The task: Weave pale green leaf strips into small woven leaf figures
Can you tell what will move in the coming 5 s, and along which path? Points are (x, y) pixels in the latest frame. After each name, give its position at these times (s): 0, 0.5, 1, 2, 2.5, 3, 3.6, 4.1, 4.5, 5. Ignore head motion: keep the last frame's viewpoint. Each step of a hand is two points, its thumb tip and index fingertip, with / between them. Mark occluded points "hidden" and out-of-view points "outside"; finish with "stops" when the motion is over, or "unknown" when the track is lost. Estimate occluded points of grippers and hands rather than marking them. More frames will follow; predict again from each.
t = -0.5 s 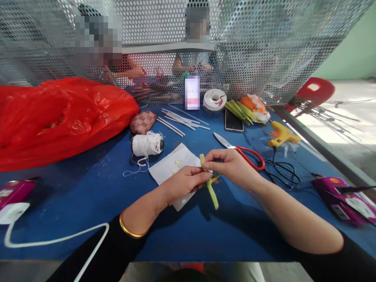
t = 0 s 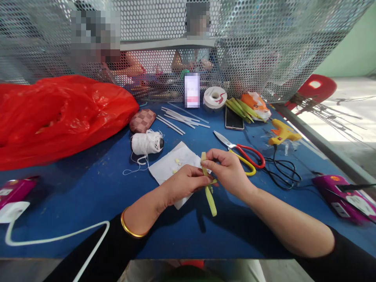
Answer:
pale green woven leaf strips: (207, 181) (205, 172) (191, 150) (196, 156) (193, 150) (196, 158) (198, 159) (197, 160) (194, 162) (193, 164)
left hand: (217, 181)/(208, 192) (210, 164)/(215, 176) (199, 153)/(196, 143) (200, 157)/(196, 152) (197, 154)/(197, 146) (205, 160)/(203, 158) (205, 162)/(200, 158) (199, 154)/(199, 157) (205, 164)/(204, 163) (203, 166)/(199, 165)
right hand: (202, 162)/(208, 168) (212, 146)/(210, 148) (199, 156)/(197, 165) (192, 174)/(197, 189) (202, 152)/(202, 166) (199, 164)/(202, 173) (203, 167)/(212, 178) (205, 165)/(216, 176) (204, 166)/(215, 178) (205, 167)/(220, 178)

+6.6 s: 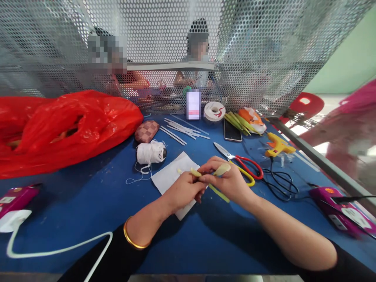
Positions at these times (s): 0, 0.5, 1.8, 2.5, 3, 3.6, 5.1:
pale green woven leaf strips: (203, 178) (208, 180) (202, 171) (197, 166) (192, 160) (199, 164) (196, 166)
left hand: (211, 184)/(202, 191) (213, 186)/(207, 194) (202, 164)/(209, 170) (204, 167)/(202, 162) (192, 157)/(197, 157) (201, 163)/(203, 161) (200, 164)/(199, 162)
right hand: (200, 176)/(199, 174) (206, 173)/(210, 178) (213, 155)/(211, 159) (197, 181)/(205, 194) (210, 158)/(206, 173) (200, 184)/(201, 191) (214, 163)/(208, 155)

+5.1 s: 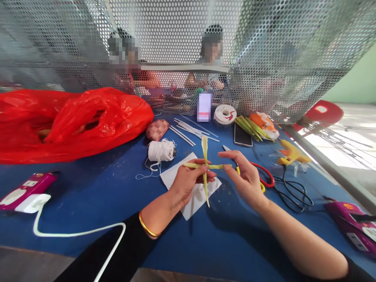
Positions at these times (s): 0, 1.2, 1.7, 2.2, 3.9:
pale green woven leaf strips: (206, 167) (205, 157) (218, 161) (220, 188) (208, 173)
left hand: (210, 165)/(209, 163) (201, 157)/(205, 153) (203, 163)/(208, 159) (224, 181)/(220, 169) (216, 173)/(213, 172)
right hand: (226, 165)/(220, 157) (220, 162)/(220, 165) (234, 153)/(232, 157) (226, 169)/(227, 176) (214, 190)/(206, 188)

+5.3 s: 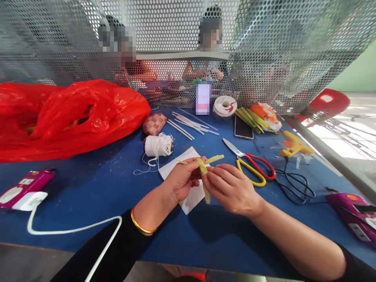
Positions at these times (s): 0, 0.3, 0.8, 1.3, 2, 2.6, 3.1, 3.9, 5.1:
pale green woven leaf strips: (203, 167) (202, 167) (202, 168) (201, 166) (211, 168) (207, 168) (211, 167) (212, 166) (209, 159)
right hand: (207, 183)/(202, 180) (206, 183)/(201, 182) (203, 179)/(204, 183) (207, 180)/(202, 181) (217, 168)/(215, 174) (209, 175)/(207, 175) (218, 165)/(220, 174) (217, 162)/(220, 169) (218, 169)/(218, 171)

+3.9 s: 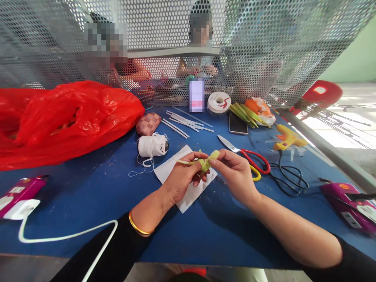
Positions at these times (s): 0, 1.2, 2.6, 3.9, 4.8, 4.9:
pale green woven leaf strips: (205, 164) (202, 158) (201, 156) (195, 168) (194, 162) (195, 163)
left hand: (210, 158)/(207, 160) (205, 163)/(206, 145) (207, 164)/(205, 148) unknown
right hand: (209, 160)/(213, 166) (211, 167)/(210, 169) (206, 162)/(211, 166) (200, 187)/(197, 185) (204, 174)/(205, 182) (204, 173)/(206, 183)

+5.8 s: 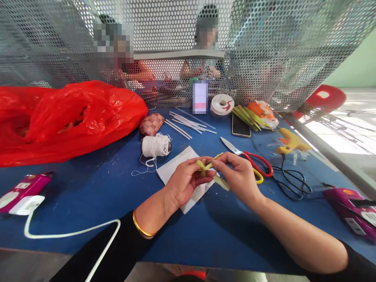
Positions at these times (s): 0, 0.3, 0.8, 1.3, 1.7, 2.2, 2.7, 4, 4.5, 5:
pale green woven leaf strips: (205, 167) (203, 165) (202, 163) (197, 160) (200, 166) (202, 169) (206, 166) (209, 164) (205, 162) (204, 163)
left hand: (205, 163)/(210, 159) (202, 160)/(208, 157) (199, 158)/(203, 155) (195, 158)/(199, 154) (202, 162)/(206, 160) (205, 164)/(210, 164) (207, 165)/(214, 164) (205, 165)/(211, 160) (203, 161)/(202, 160) (204, 162)/(201, 160)
right hand: (212, 161)/(214, 168) (211, 158)/(213, 167) (207, 161)/(209, 166) (211, 171)/(205, 173) (211, 175)/(206, 176) (211, 168)/(207, 174) (209, 163)/(212, 166) (211, 159)/(217, 161) (213, 160)/(208, 160) (211, 164)/(204, 164)

